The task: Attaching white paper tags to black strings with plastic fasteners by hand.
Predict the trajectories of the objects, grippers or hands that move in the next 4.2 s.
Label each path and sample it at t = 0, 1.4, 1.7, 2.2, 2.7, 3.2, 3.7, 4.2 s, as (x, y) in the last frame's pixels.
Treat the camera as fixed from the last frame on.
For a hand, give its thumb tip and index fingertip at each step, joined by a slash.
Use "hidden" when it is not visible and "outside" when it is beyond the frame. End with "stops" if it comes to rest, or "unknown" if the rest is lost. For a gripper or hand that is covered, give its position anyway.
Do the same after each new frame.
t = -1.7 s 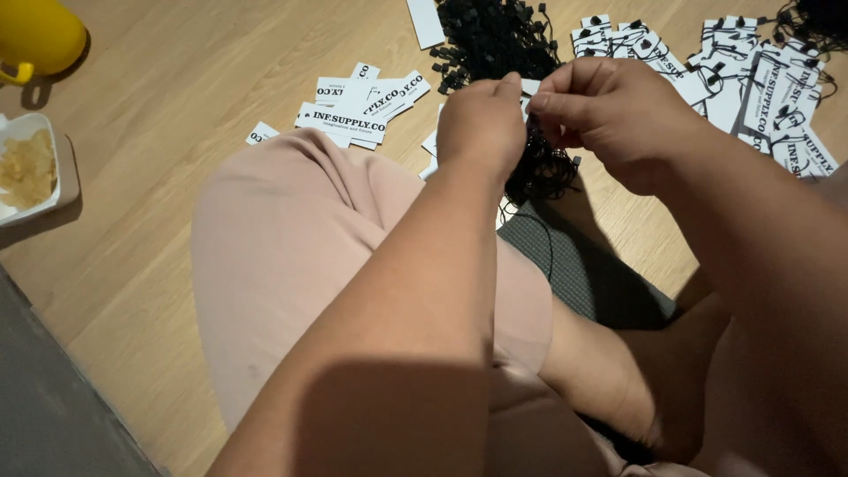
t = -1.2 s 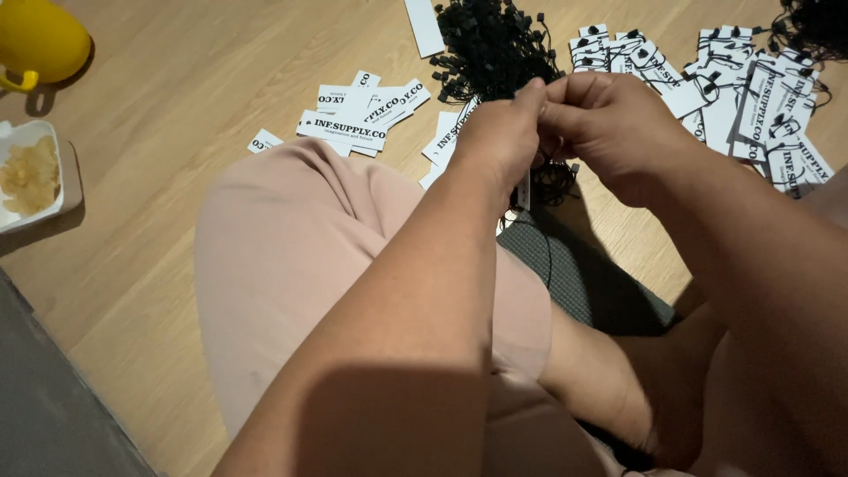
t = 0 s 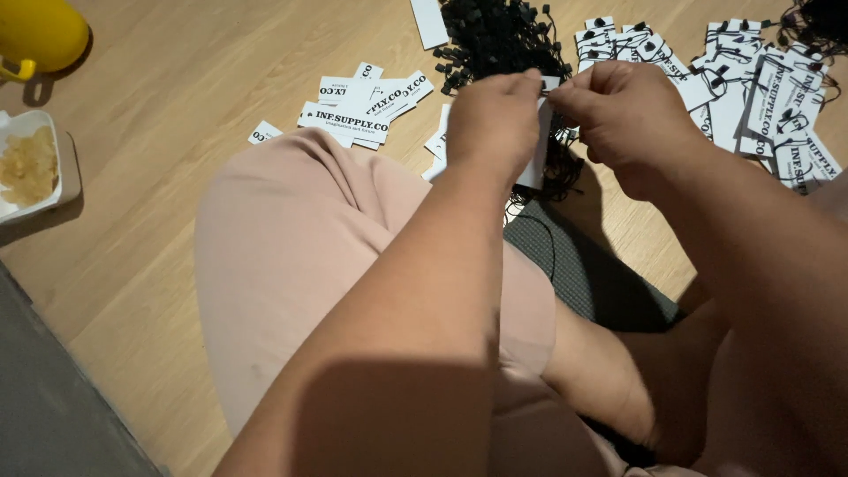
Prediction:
white paper tag with black string: (539, 135) (522, 151) (542, 130) (695, 148) (712, 160) (785, 94) stops
white paper tag: hidden hidden hidden hidden hidden hidden (495, 102) (540, 149)
left hand: (530, 77)/(534, 89) (518, 81)/(525, 102) (504, 89)/(512, 123) (506, 168)/(483, 155) (497, 162)/(490, 161) (504, 134)/(513, 152) (485, 131)/(496, 106) (562, 116)/(544, 144)
right hand: (558, 95)/(564, 108) (544, 116)/(543, 124) (572, 94)/(568, 109) (768, 109)/(763, 111) (722, 124)/(737, 113) (591, 102)/(586, 63) (584, 112)/(581, 118) (570, 97)/(559, 88)

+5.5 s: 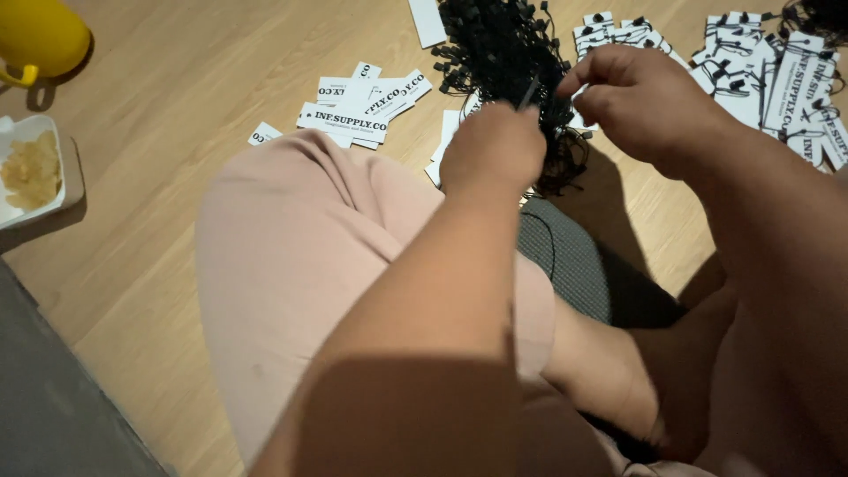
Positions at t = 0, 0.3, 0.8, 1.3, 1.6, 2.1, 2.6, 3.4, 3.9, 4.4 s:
white paper tag: (527, 101) (534, 100) (522, 102) (535, 98) (531, 90) (526, 127) (533, 83) (556, 117) (521, 143) (522, 144)
black string with plastic fastener: hidden hidden (620, 78) (602, 118) (589, 147) (595, 144) (583, 139) (566, 129) (531, 133) (561, 130)
left hand: (526, 113)/(519, 136) (554, 118)/(554, 133) (522, 128)/(520, 142) (544, 129)/(536, 140) (532, 115)/(543, 126) (514, 98)/(514, 118) (533, 77)/(523, 72) (540, 63)/(563, 81) (531, 66)/(540, 92) (527, 63)/(539, 85)
right hand: (590, 103)/(566, 100) (564, 102)/(563, 91) (686, 59)/(676, 47) (557, 119)/(529, 82) (552, 112)/(543, 115) (568, 108)/(568, 113) (555, 78)/(556, 90) (564, 56)/(564, 63) (548, 80)/(548, 84) (544, 82)/(548, 84)

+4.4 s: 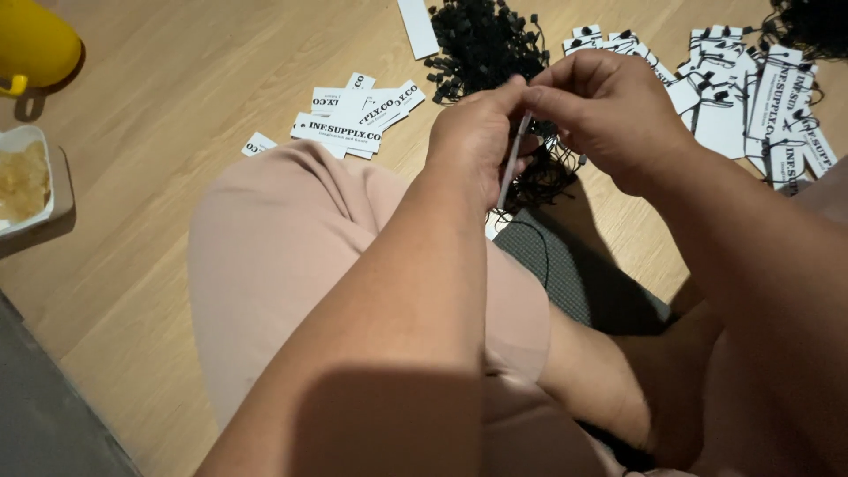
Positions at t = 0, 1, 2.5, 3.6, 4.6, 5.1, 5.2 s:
white paper tag: (513, 156) (515, 186) (536, 177) (512, 144) (520, 137) stops
black string with plastic fastener: (550, 143) (538, 160) (549, 164) (527, 111) (535, 101) stops
left hand: (517, 79)/(529, 100) (531, 108)/(523, 111) (528, 139)/(530, 122) (511, 115)/(514, 108) (508, 104)/(517, 107) (529, 104)/(523, 126) (527, 106)/(529, 138)
right hand: (533, 97)/(537, 99) (552, 138)/(546, 129) (563, 112)/(558, 124) (537, 121)/(536, 126) (540, 107)/(549, 114) (524, 116)/(537, 123) (527, 124)/(534, 128)

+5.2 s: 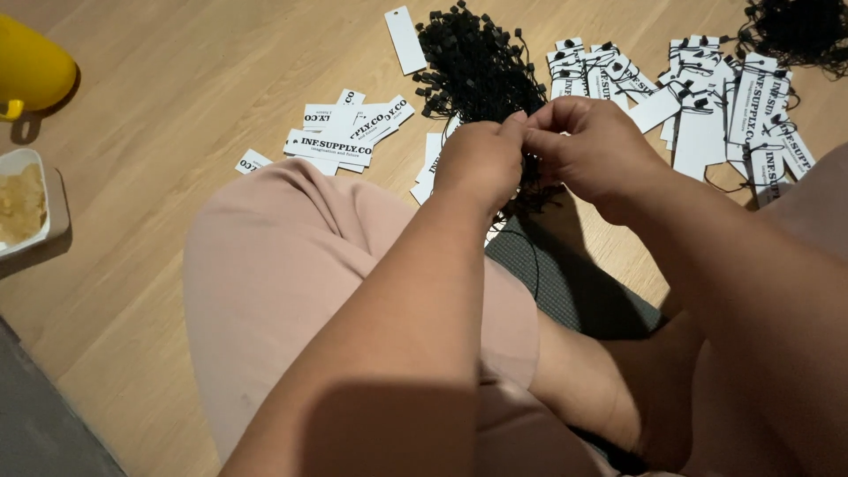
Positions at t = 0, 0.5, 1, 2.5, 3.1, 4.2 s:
white paper tag: (514, 152) (517, 155) (507, 172) (505, 195) (512, 162) (682, 162)
black string with plastic fastener: (526, 112) (527, 111) hidden hidden (510, 116) (692, 124)
left hand: (518, 118)/(521, 149) (502, 104)/(528, 132) (513, 112)/(526, 148) (524, 96)/(532, 149) (528, 113)/(526, 120) (531, 185)/(521, 196)
right hand: (518, 136)/(524, 140) (530, 119)/(530, 122) (523, 128)/(526, 137) (521, 125)/(529, 139) (533, 123)/(537, 133) (713, 136)/(719, 138)

